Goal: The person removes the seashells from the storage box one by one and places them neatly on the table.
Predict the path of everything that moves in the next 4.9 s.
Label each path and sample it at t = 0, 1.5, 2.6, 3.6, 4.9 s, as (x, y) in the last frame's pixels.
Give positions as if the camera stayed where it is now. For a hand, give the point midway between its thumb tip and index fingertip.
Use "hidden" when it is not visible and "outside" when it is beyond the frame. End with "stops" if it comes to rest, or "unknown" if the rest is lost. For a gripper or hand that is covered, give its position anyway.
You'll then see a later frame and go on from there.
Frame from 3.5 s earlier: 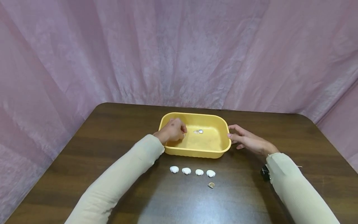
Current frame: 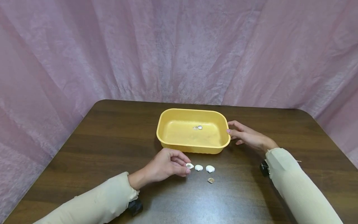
white pointed seashell: (190, 166) (199, 178) stops
left hand: (188, 169) (199, 180) (198, 180) (200, 178) (193, 124)

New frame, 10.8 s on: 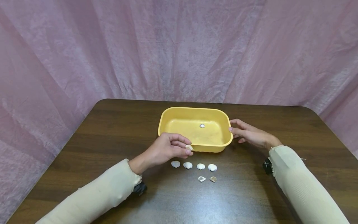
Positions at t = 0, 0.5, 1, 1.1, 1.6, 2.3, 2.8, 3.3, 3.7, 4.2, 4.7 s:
tan pointed seashell: (189, 147) (188, 157) (189, 163) (189, 165) (187, 173) (187, 175) stops
left hand: (189, 149) (188, 158) (188, 165) (188, 166) (187, 175) (187, 177) (185, 177) (187, 177) (186, 178) (188, 166) (195, 130)

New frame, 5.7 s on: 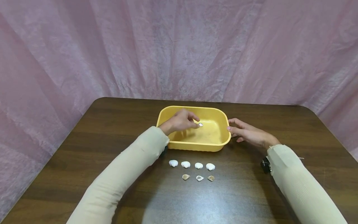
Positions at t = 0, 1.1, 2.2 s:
small white seashell: (200, 125) (199, 124) (190, 131)
left hand: (198, 124) (196, 131) (188, 131)

